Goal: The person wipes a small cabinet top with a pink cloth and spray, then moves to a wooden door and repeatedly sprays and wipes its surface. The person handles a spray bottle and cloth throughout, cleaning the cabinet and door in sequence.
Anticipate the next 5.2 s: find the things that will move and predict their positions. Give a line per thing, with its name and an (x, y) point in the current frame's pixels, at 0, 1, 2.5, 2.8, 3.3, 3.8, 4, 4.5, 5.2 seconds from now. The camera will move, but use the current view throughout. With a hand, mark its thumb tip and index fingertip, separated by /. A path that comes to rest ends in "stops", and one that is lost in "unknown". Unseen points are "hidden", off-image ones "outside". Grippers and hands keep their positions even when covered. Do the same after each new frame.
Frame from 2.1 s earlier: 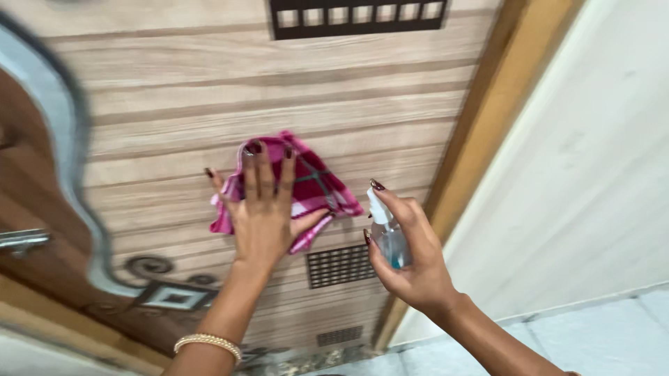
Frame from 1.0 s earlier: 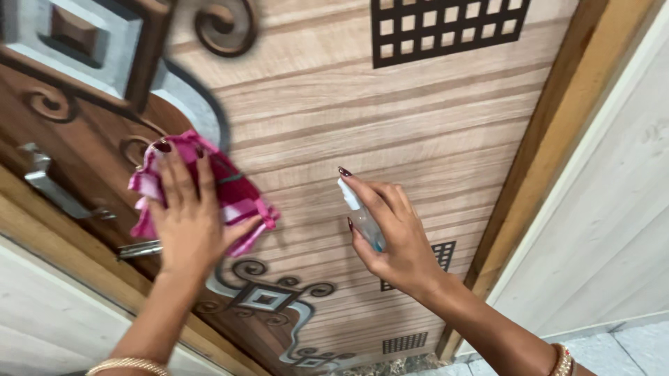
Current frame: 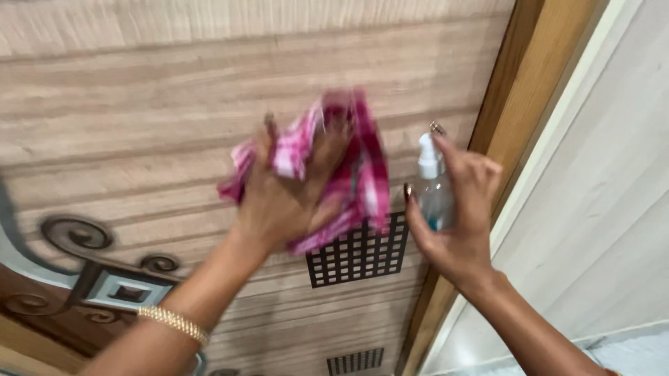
pink checked cloth: (316, 172) (528, 160) (367, 135) (239, 228) (238, 129) outside (247, 64) outside outside
small clear spray bottle: (433, 190) (637, 205) (413, 279) (366, 253) (292, 196) (84, 209) outside outside hidden
left hand: (351, 196)/(348, 131) (552, 166)/(584, 116) (361, 112)/(416, 99) (260, 203)/(293, 184) (263, 138)/(281, 105) outside (207, 98)/outside outside unknown
right hand: (415, 199)/(439, 138) (596, 193)/outside (384, 267)/(451, 217) (340, 252)/(383, 177) (261, 190)/(302, 113) (48, 209)/outside unknown

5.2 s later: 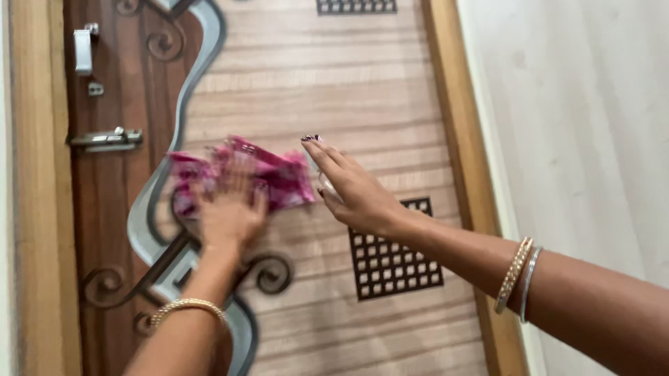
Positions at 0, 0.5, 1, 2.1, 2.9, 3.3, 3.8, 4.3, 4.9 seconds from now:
pink checked cloth: (246, 180) (263, 301) (156, 247) (242, 370) outside outside outside (292, 287) outside
small clear spray bottle: (326, 185) (281, 235) (321, 205) (304, 372) outside outside outside (304, 346) (323, 359)
left hand: (261, 195)/(246, 156) (300, 311)/(272, 275) (190, 244)/(151, 217) outside/(272, 345) outside outside outside (293, 306)/(294, 273) outside/(331, 366)
right hand: (319, 186)/(303, 139) (286, 244)/(274, 198) (305, 214)/(295, 166) outside/(299, 327) outside/(346, 371) outside/(372, 371) outside/(279, 362) (291, 354)/(294, 307) (314, 368)/(314, 321)

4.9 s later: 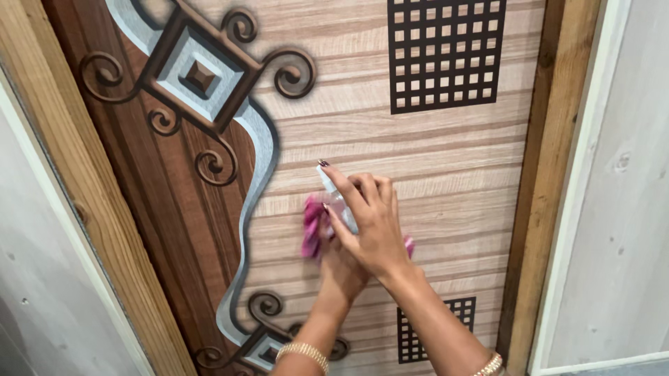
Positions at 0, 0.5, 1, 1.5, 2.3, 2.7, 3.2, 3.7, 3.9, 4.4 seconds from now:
pink checked cloth: (322, 228) (223, 225) (400, 219) (329, 357) (328, 319) (250, 200) (497, 102) (452, 268) (438, 215) (401, 111)
small clear spray bottle: (341, 207) (384, 207) (434, 229) (388, 289) (382, 274) (379, 256) (606, 150) (592, 154) (516, 173) (429, 161)
left hand: (368, 246)/(351, 207) (261, 208)/(227, 203) (437, 256)/(442, 220) outside/(361, 370) (350, 348)/(363, 313) (297, 208)/(267, 171) (514, 147)/(553, 101) (449, 278)/(504, 270) (410, 208)/(432, 189) (428, 106)/(395, 87)
right hand: (331, 214)/(329, 167) (372, 214)/(376, 171) (421, 233)/(429, 195) (383, 295)/(378, 264) (373, 277)/(373, 242) (371, 261)/(372, 223) (562, 151)/(651, 90) (554, 159)/(608, 86) (497, 167)/(515, 114) (523, 83)/(463, 62)

